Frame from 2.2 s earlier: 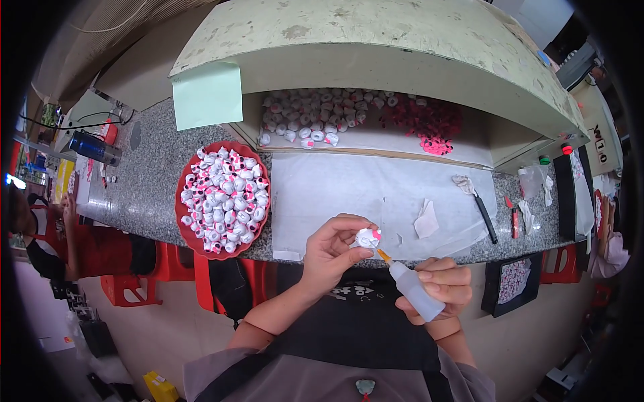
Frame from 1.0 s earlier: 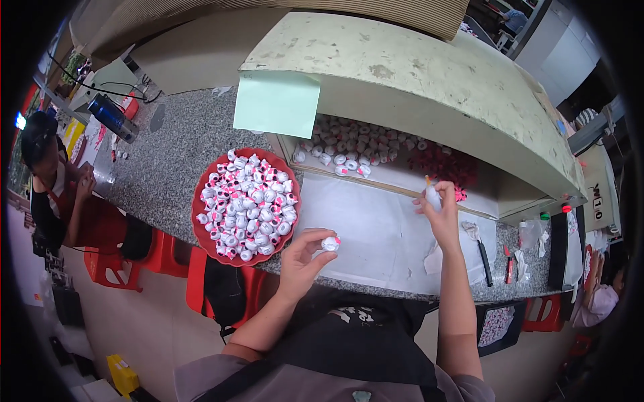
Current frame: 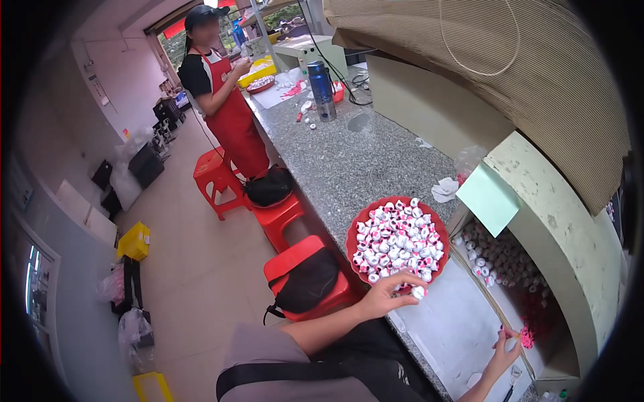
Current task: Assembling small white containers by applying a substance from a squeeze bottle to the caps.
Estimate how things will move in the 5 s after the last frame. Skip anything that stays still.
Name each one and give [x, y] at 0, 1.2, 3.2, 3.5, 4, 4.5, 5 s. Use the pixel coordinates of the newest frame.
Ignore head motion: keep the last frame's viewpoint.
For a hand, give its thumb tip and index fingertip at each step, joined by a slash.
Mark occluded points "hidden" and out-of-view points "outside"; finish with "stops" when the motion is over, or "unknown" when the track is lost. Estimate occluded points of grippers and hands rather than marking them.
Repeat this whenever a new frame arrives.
translucent squeeze bottle with orange nozzle: [509, 343] [486, 378] [477, 377] [476, 377] [487, 387] [490, 385] [476, 372]
small white and pink plastic shell: [419, 292] [475, 349] [469, 359] [468, 358] [472, 353] [472, 356] [466, 358]
crumpled white tissue: [474, 381] [474, 381] [474, 381] [474, 381] [469, 371] [490, 368] [501, 372]
left hand: [415, 304]/[422, 287] [466, 353]/[481, 343] [460, 361]/[473, 351] [460, 361]/[469, 352] [465, 356]/[473, 348] [466, 357]/[473, 350] [460, 358]/[468, 352]
right hand: [501, 332]/[503, 335] [472, 365]/[476, 364] [463, 367]/[475, 355] [463, 370]/[475, 357] [479, 374]/[485, 372] [485, 379]/[503, 370] [460, 364]/[470, 356]

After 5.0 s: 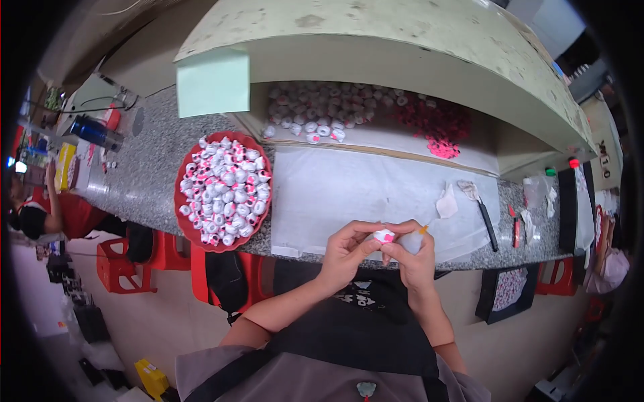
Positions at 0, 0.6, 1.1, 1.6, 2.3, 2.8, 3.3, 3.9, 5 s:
translucent squeeze bottle with orange nozzle: [412, 240] [408, 234] [433, 234] [447, 239] [435, 290] [428, 290] [433, 291] [431, 291] [430, 142]
small white and pink plastic shell: hidden hidden hidden hidden [389, 227] [392, 231] [393, 233] [395, 235] [346, 196]
left hand: [376, 242]/[380, 228] [214, 214]/[206, 207] [376, 120]/[379, 111] [382, 117]/[386, 111] [385, 241]/[386, 212] [388, 244]/[388, 217] unknown
right hand: [384, 246]/[388, 230] [385, 239]/[388, 210] [426, 243]/[432, 226] [443, 246]/[445, 229] [404, 297]/[448, 285] [398, 299]/[438, 288] [405, 299]/[443, 291] [404, 296]/[440, 289] [435, 153]/[434, 136]

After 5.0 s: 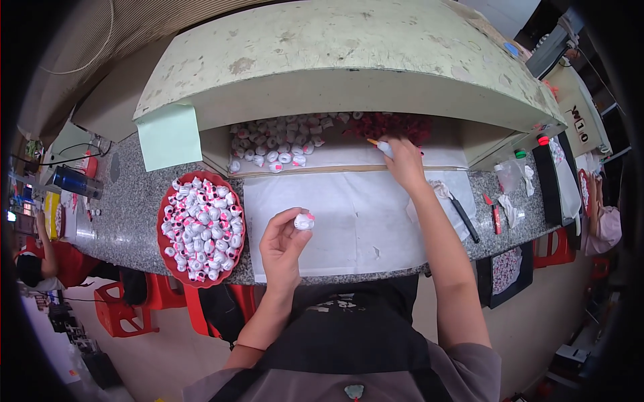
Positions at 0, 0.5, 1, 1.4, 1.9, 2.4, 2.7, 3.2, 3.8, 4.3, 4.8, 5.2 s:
translucent squeeze bottle with orange nozzle: [385, 149] [404, 170] [378, 148] [378, 176] [398, 222] [404, 241] [403, 251] [399, 247] [397, 258] [395, 259] [390, 259] [394, 270]
small white and pink plastic shell: [304, 221] [294, 220] [292, 225] [295, 225] [360, 225] [354, 234] [354, 235] [363, 241] [368, 257] [367, 258] [363, 256] [365, 273]
small pink and black insert: hidden hidden hidden [375, 160] [367, 213] [378, 232] [368, 251] [364, 246] [373, 259] [372, 261] [367, 259] [370, 274]
left hand: [308, 234]/[295, 211] [298, 234]/[286, 210] [297, 238]/[285, 215] [300, 238]/[288, 215] [360, 240]/[356, 216] [356, 248]/[350, 224] [354, 247]/[352, 224] [358, 252]/[361, 235] [361, 267]/[365, 252] [358, 271]/[363, 252] [354, 268]/[357, 249] [358, 283]/[361, 267]
right hand: [392, 158]/[388, 142] [397, 172]/[397, 159] [389, 152]/[386, 147] [385, 177]/[382, 165] [375, 219]/[380, 217] [379, 239]/[383, 235] [375, 256]/[380, 250] [371, 251]/[377, 244] [367, 268]/[373, 251] [366, 270]/[369, 251] [364, 267]/[365, 248] [365, 281]/[372, 263]

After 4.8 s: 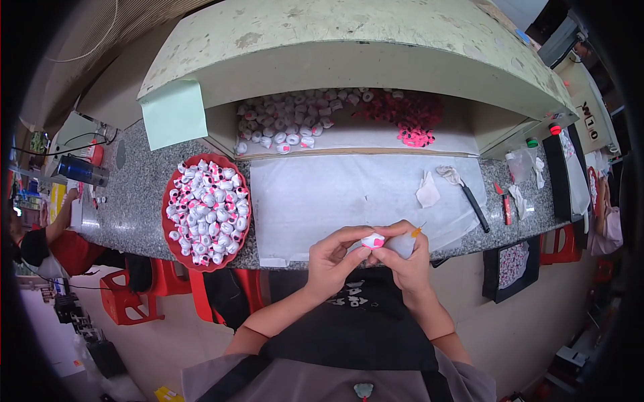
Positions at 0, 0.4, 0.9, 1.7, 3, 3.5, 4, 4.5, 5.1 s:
translucent squeeze bottle with orange nozzle: [401, 244] [405, 255] [370, 228] [430, 228] [410, 277] [410, 274] [410, 274] [409, 275] [429, 170]
small white and pink plastic shell: [373, 240] [376, 258] hidden hidden hidden hidden hidden hidden hidden
small pink and black insert: [377, 243] [380, 260] hidden hidden hidden hidden hidden hidden hidden
small white and pink plastic shell: hidden hidden hidden [355, 169] [363, 227] [366, 228] [367, 229] [365, 228] [303, 194]
left hand: [363, 253]/[368, 233] [368, 269]/[371, 251] [200, 205]/[193, 193] [359, 178]/[363, 160] [363, 241]/[362, 215] [366, 243]/[365, 216] [367, 244]/[366, 218] [369, 242]/[370, 219] [309, 208]/[296, 186]
right hand: [374, 252]/[376, 232] [374, 266]/[383, 248] [351, 238]/[348, 207] [426, 236]/[434, 216] [383, 290]/[415, 274] [383, 288]/[415, 273] [385, 287]/[418, 272] [386, 285]/[418, 273] [418, 174]/[424, 161]

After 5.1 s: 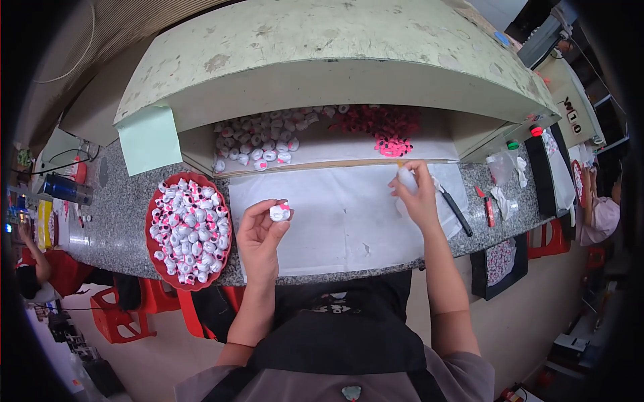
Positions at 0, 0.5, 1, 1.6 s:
translucent squeeze bottle with orange nozzle: [406, 179] [389, 139] [396, 175] [387, 246]
small white and pink plastic shell: [280, 212] [286, 217] [310, 220] [340, 235]
small pink and black insert: hidden hidden [373, 174] [347, 249]
left hand: [287, 226]/[272, 205] [292, 230]/[279, 209] [313, 235]/[304, 212] [339, 248]/[338, 229]
right hand: [396, 183]/[401, 171] [384, 144]/[385, 131] [374, 180]/[374, 176] [358, 250]/[360, 246]

